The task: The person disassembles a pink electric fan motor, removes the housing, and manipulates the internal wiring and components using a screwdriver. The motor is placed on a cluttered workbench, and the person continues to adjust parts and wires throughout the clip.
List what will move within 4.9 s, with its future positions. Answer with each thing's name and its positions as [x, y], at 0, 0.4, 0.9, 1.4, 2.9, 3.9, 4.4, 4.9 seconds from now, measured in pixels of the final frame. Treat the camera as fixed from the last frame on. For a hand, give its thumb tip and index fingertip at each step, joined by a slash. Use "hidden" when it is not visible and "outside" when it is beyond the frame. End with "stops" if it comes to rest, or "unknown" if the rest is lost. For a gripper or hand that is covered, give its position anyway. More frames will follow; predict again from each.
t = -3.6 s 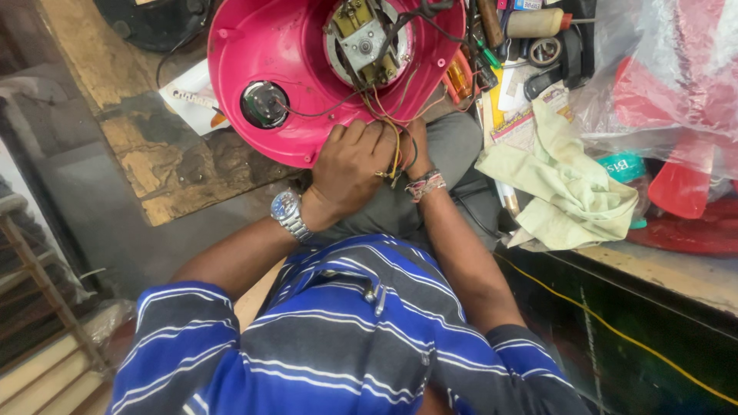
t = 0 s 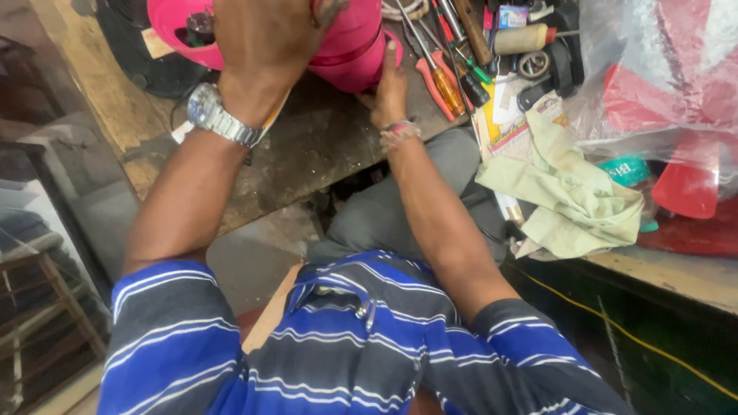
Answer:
large pink plastic housing: [196, 25] [269, 72] [290, 87] [307, 94] [402, 115] [406, 118] [390, 125] [380, 129]
metal electric motor with wires: hidden [335, 44] [350, 51] [358, 50] [384, 58] [384, 62] [382, 63] [379, 64]
amber-handled screwdriver: [445, 85] hidden hidden hidden hidden [672, 73] [430, 114] [410, 107]
left hand: [336, 12]/[311, 5] [369, 118]/[366, 92] [193, 60]/[199, 35] [215, 94]/[223, 65] [350, 150]/[333, 90] [359, 157]/[335, 88] stops
right hand: [395, 46]/[387, 55] [411, 36]/[416, 20] [423, 19]/[432, 19] [451, 11]/[449, 16] [431, 116]/[441, 93] [660, 110]/outside [423, 118]/[440, 85] [400, 114]/[416, 73]

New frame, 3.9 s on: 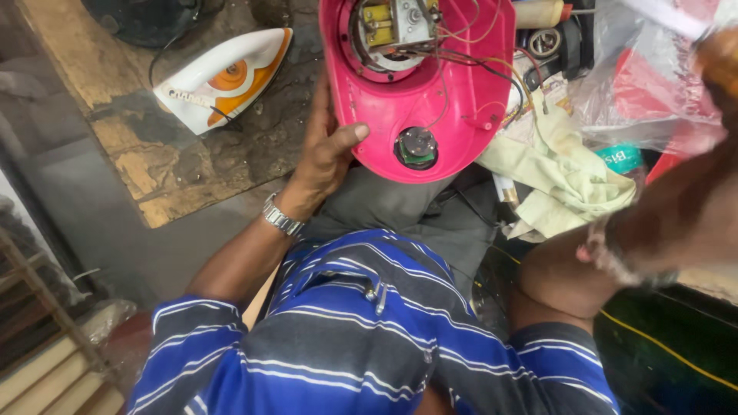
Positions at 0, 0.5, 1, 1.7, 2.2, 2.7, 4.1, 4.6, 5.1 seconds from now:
large pink plastic housing: [415, 92] [397, 99] [387, 102] [379, 108] [383, 101] [412, 119] [417, 119] [402, 90] [395, 80]
metal electric motor with wires: [395, 28] [392, 29] [388, 30] [361, 29] [363, 37] [405, 60] [401, 61] [384, 14] [380, 16]
amber-handled screwdriver: [717, 55] [449, 87] [426, 79] [407, 52] [391, 29] outside outside hidden hidden
left hand: [364, 132]/[339, 55] [360, 133]/[339, 58] [361, 132]/[338, 56] [359, 115]/[343, 48] [347, 98]/[340, 49] [378, 160]/[349, 77] [373, 150]/[346, 69] [347, 112]/[334, 37] [316, 82]/[329, 16]
right hand: [696, 95]/outside [440, 92]/[467, 54] [415, 85]/[440, 40] [387, 66]/[377, 42] [383, 39]/[383, 2] outside [406, 23]/[423, 7] unknown

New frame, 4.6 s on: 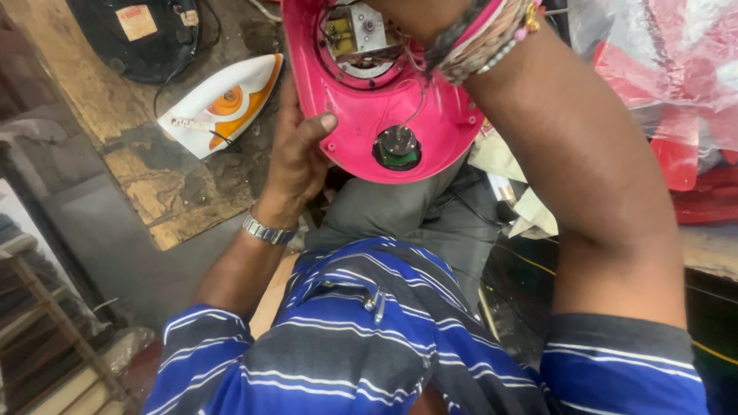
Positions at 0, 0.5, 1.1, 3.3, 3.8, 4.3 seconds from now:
large pink plastic housing: [381, 101] [371, 93] [344, 90] hidden hidden hidden
amber-handled screwdriver: hidden hidden [470, 102] [436, 110] [430, 108] [434, 93]
left hand: [329, 126]/[314, 60] [295, 101]/[306, 42] [245, 77]/[275, 45] outside outside [269, 53]/[245, 33]

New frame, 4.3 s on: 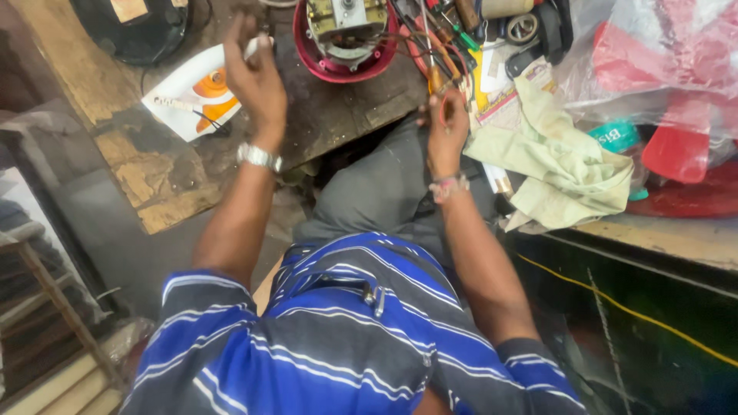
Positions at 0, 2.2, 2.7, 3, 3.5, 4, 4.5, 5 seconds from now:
round pink motor mount cup: [346, 65] [331, 52] [332, 41] [354, 40] [375, 51] [376, 51] [379, 49] [382, 45]
metal electric motor with wires: [347, 17] hidden hidden hidden [273, 73] [266, 72] [268, 54] [271, 57]
amber-handled screwdriver: [435, 81] [422, 48] [422, 48] [422, 48] hidden hidden hidden hidden
right hand: [435, 99]/[435, 94] [362, 91]/[364, 58] [370, 86]/[363, 58] [394, 81]/[389, 66] [414, 91]/[411, 75] [411, 92]/[409, 65] [403, 98]/[398, 67] [305, 125]/[302, 67]

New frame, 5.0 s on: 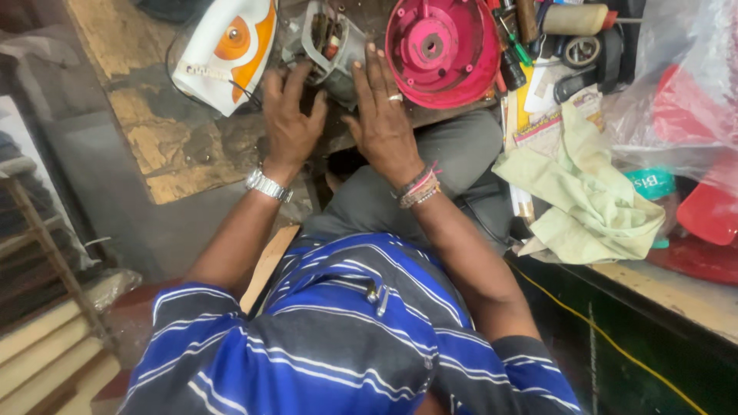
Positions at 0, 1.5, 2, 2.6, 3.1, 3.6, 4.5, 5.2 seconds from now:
metal electric motor with wires: [331, 48] [332, 67] [337, 68] [320, 102] [320, 107] [309, 98] [337, 54] [338, 55]
right hand: [347, 121]/[358, 63] [370, 114]/[352, 83] [376, 110]/[358, 79] [349, 156]/[335, 130] [341, 164]/[323, 139] [323, 114]/[298, 81] [332, 96]/[373, 42] [331, 98]/[372, 43]

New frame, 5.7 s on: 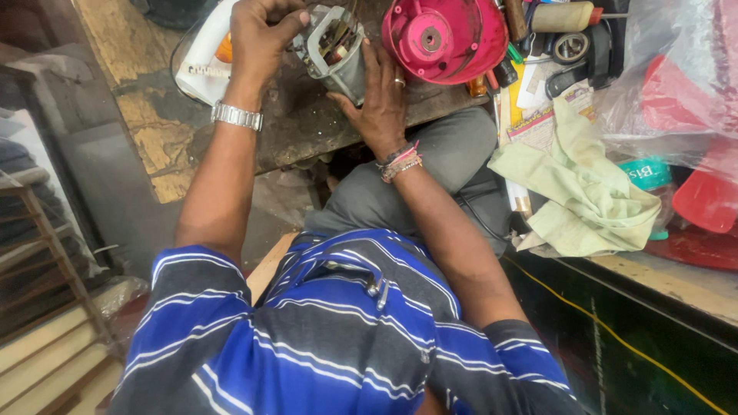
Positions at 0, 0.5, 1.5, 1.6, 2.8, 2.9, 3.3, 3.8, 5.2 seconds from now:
round pink motor mount cup: [444, 35] [444, 35] [444, 35] [444, 35] [444, 35] [444, 35] [444, 35] [448, 54] [452, 50]
left hand: [305, 16]/[304, 10] [306, 13]/[306, 6] [305, 14]/[301, 8] [304, 14]/[301, 11] [306, 10]/[310, 2] [305, 15]/[312, 1] [306, 15]/outside [324, 28]/[315, 6] [317, 50]/outside
right hand: [330, 96]/[369, 40] [330, 97]/[369, 41] [330, 96]/[369, 41] [330, 97]/[370, 42] [330, 97]/[369, 40] [331, 97]/[369, 41] [332, 96]/[370, 41] [381, 116]/[392, 98] [381, 113]/[384, 98]

